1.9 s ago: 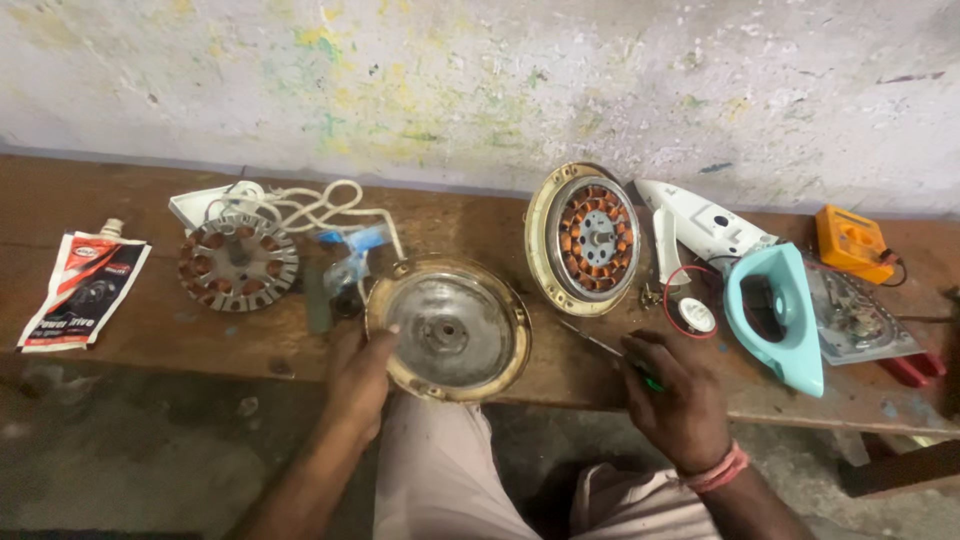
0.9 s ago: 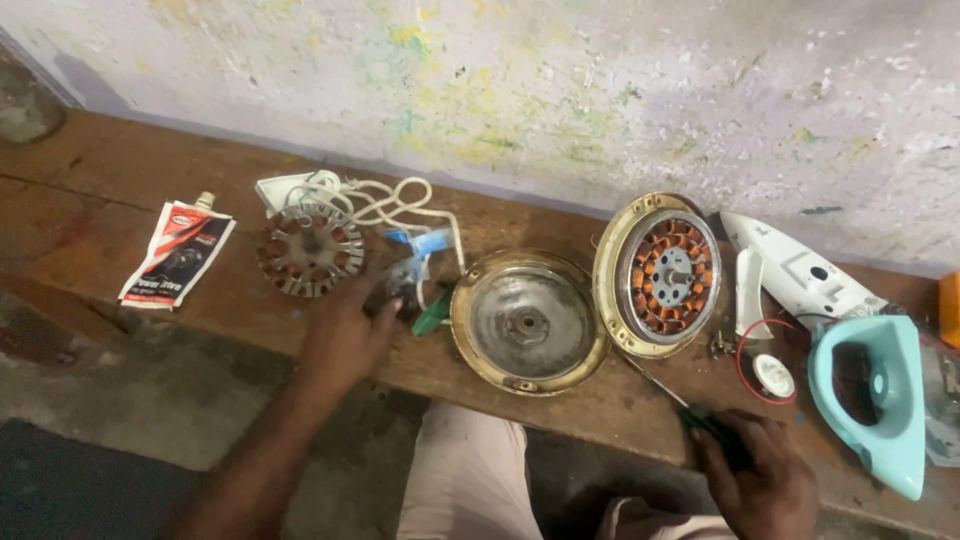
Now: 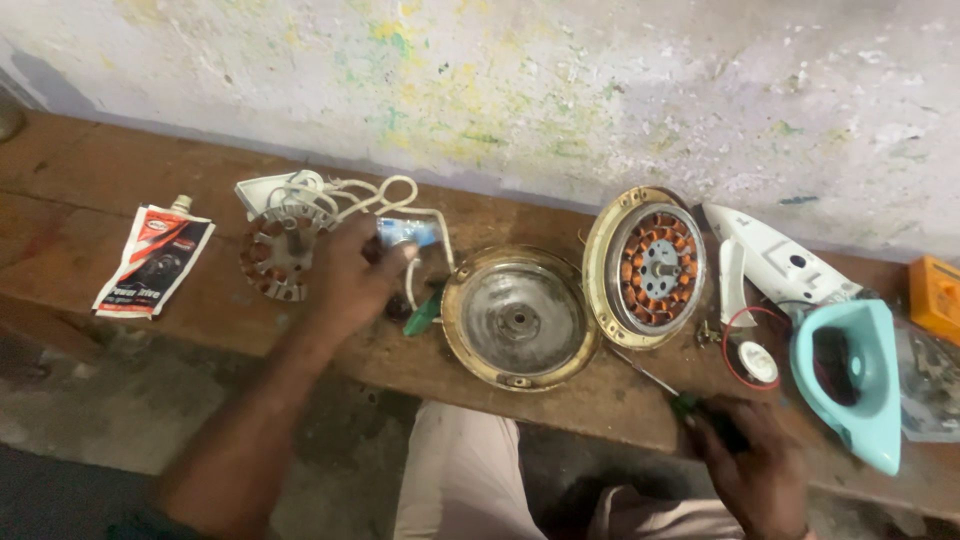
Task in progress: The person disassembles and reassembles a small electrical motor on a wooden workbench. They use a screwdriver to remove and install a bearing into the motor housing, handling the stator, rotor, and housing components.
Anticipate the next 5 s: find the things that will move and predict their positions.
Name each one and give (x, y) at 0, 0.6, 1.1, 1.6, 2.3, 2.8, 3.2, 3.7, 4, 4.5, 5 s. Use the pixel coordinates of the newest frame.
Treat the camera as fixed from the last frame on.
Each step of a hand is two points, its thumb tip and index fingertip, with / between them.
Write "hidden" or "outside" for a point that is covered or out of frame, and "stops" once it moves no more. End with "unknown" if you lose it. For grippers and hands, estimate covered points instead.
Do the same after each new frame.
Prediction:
round metal motor housing cover: (519, 318) (519, 318) (519, 318) (519, 318) (519, 318) (513, 322) (523, 363) (528, 368) (527, 365) stops
long green-handled screwdriver: (684, 401) (722, 448) (722, 448) (722, 448) (726, 416) (724, 459) (673, 448) (626, 411) (589, 364) (592, 362) (580, 369)
small blue bearing packet: (393, 233) (590, 396) (589, 452) (527, 378) (477, 222) stops
left hand: (410, 250)/(389, 248) (588, 424)/(591, 392) (597, 471)/(613, 441) (536, 378)/(542, 378) (475, 267)/(455, 250) (467, 298)/(438, 265) (466, 343)/(466, 299) (482, 330)/(489, 283) (477, 326)/(488, 283) (474, 322)/(488, 281) (475, 321)/(493, 288)
right hand: (696, 421)/(708, 404) (607, 435)/(613, 380) (624, 458)/(625, 458) (671, 435)/(675, 410) (692, 420)/(704, 399) (717, 461)/(719, 437) (655, 445)/(641, 415) (642, 440)/(626, 398) (600, 414)/(591, 367) (638, 387)/(615, 360) (622, 372)/(602, 353)

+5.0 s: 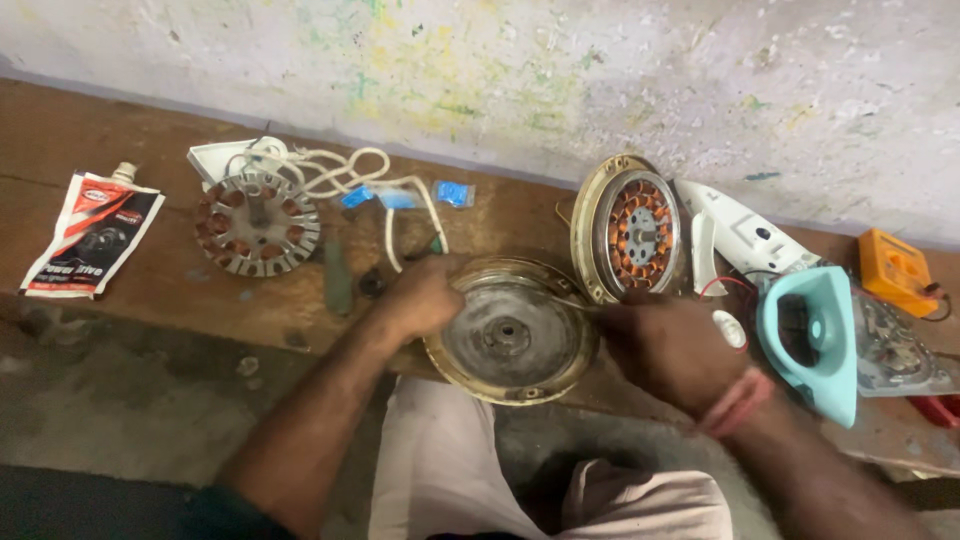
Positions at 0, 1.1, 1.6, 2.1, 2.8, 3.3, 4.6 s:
long green-handled screwdriver: (594, 310) (583, 304) (534, 313) (561, 303) (564, 306) (555, 312) (536, 319)
right hand: (604, 338)/(585, 321) (587, 316)/(575, 305) (561, 325)/(552, 315) (572, 333)/(556, 308) (583, 331)/(572, 309) (560, 337)/(550, 315) (560, 347)/(544, 323)

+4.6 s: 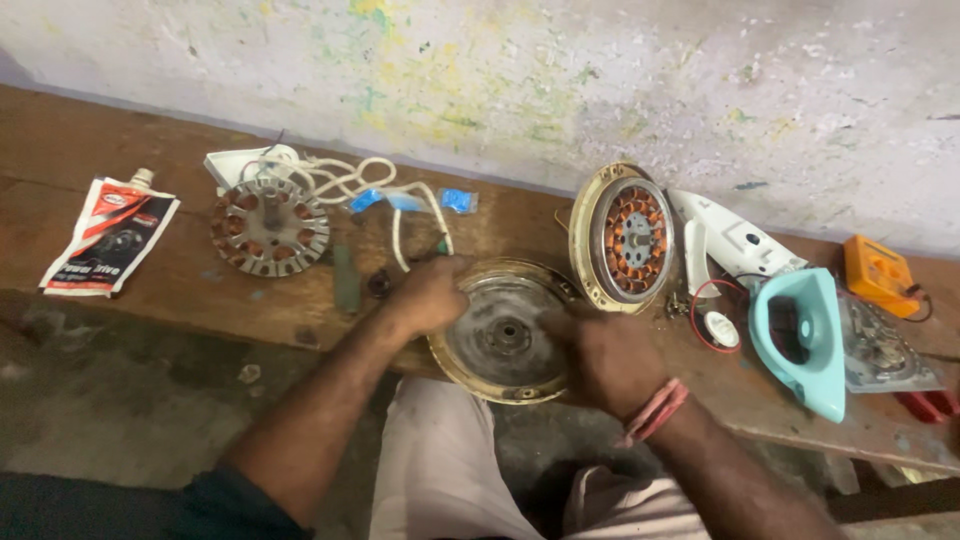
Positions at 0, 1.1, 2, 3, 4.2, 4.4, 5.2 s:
long green-handled screwdriver: (540, 320) (532, 399) (515, 367) (515, 361) (540, 382) (507, 326) (514, 331)
left hand: (460, 295)/(469, 259) (452, 291)/(452, 286) (444, 298)/(450, 293) (442, 298)/(445, 297) (447, 282)/(451, 267) (446, 287)/(450, 270) (451, 290)/(450, 276)
right hand: (562, 349)/(546, 326) (547, 427)/(523, 401) (518, 411)/(507, 386) (522, 405)/(507, 367) (564, 412)/(538, 389) (512, 363)/(501, 334) (524, 364)/(512, 339)

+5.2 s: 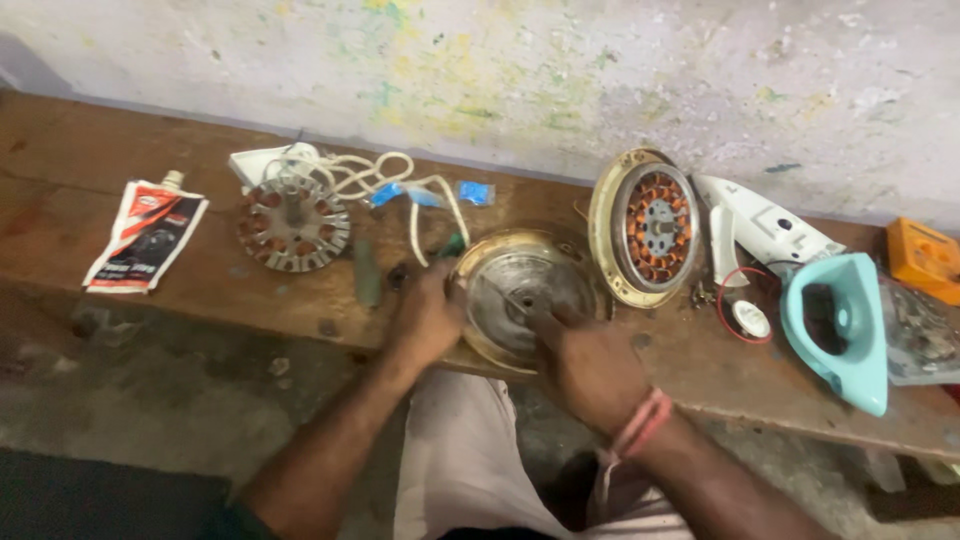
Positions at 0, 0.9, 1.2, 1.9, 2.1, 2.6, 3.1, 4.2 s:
round metal motor housing cover: (530, 300) (524, 299) (526, 300) (525, 297) (526, 293) (524, 296) (528, 295) (490, 310)
long green-handled screwdriver: (530, 315) (525, 313) (526, 321) (515, 322) (510, 347) (520, 309) (505, 351) (738, 334)
left hand: (466, 275)/(465, 261) (451, 274)/(457, 254) (455, 275)/(463, 253) (454, 277)/(463, 253) (451, 274)/(457, 254) (454, 276)/(462, 255) (455, 273)/(460, 253) (441, 335)/(445, 326)
right hand: (540, 348)/(528, 323) (523, 343)/(519, 323) (537, 349)/(527, 330) (538, 387)/(523, 355) (525, 381)/(518, 354) (541, 373)/(533, 344) (530, 380)/(524, 362) (752, 365)/(776, 334)

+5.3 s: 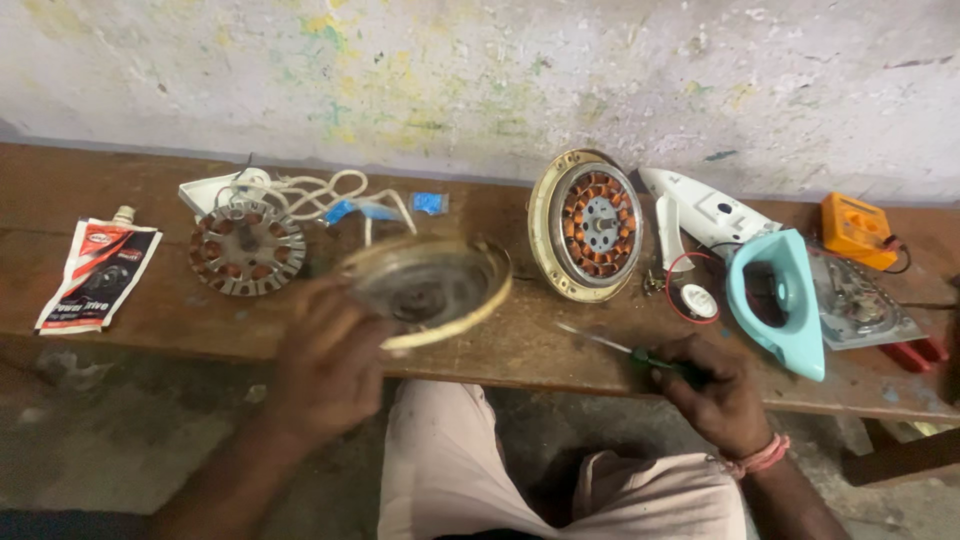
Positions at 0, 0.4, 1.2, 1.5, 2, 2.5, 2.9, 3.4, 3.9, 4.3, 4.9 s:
round metal motor housing cover: (423, 293) (444, 285) (452, 277) (460, 266) (468, 270) stops
long green-handled screwdriver: (638, 354) (638, 349) (647, 333) stops
left hand: (383, 339)/(396, 321) (424, 342)/(439, 321) (450, 320)/(440, 281) (577, 328)/(557, 258) (577, 300)/(537, 235) (573, 304)/(535, 239) stops
right hand: (664, 377)/(660, 361) (662, 372)/(659, 349) (692, 238)/(701, 213) (643, 180)/(633, 166) (635, 203)/(627, 162) (628, 201)/(627, 161) (626, 200)/(626, 159) (632, 184)/(629, 162) (623, 183)/(627, 158) (618, 185)/(628, 157) (624, 191)/(638, 159)

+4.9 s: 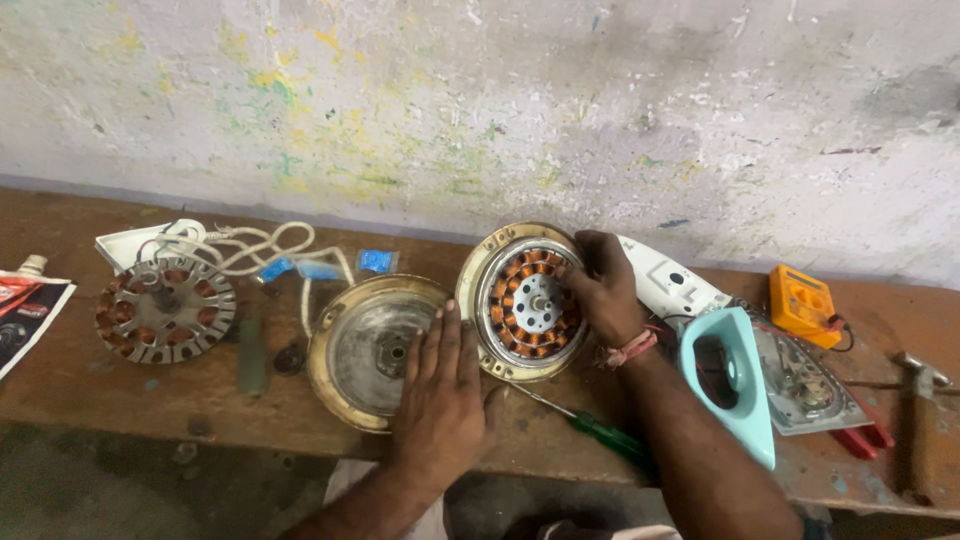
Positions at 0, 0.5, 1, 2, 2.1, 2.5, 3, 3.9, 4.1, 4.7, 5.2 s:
left hand: (506, 389)/(466, 323) (506, 388)/(465, 323) (501, 385)/(463, 322) (523, 360)/(520, 273) (522, 361)/(518, 275) (521, 358)/(516, 278) (520, 359)/(514, 277) (520, 364)/(517, 278) (514, 375)/(514, 277) (511, 387)/(538, 335) (523, 397)/(533, 335)
right hand: (561, 269)/(577, 237) (559, 265)/(568, 240) (585, 266)/(569, 240) (577, 302)/(572, 244) (577, 301)/(574, 244) (577, 299)/(576, 245) (573, 287)/(570, 246) (583, 303)/(575, 243) (584, 304)/(575, 245) (563, 339)/(580, 234) (553, 345)/(581, 234)

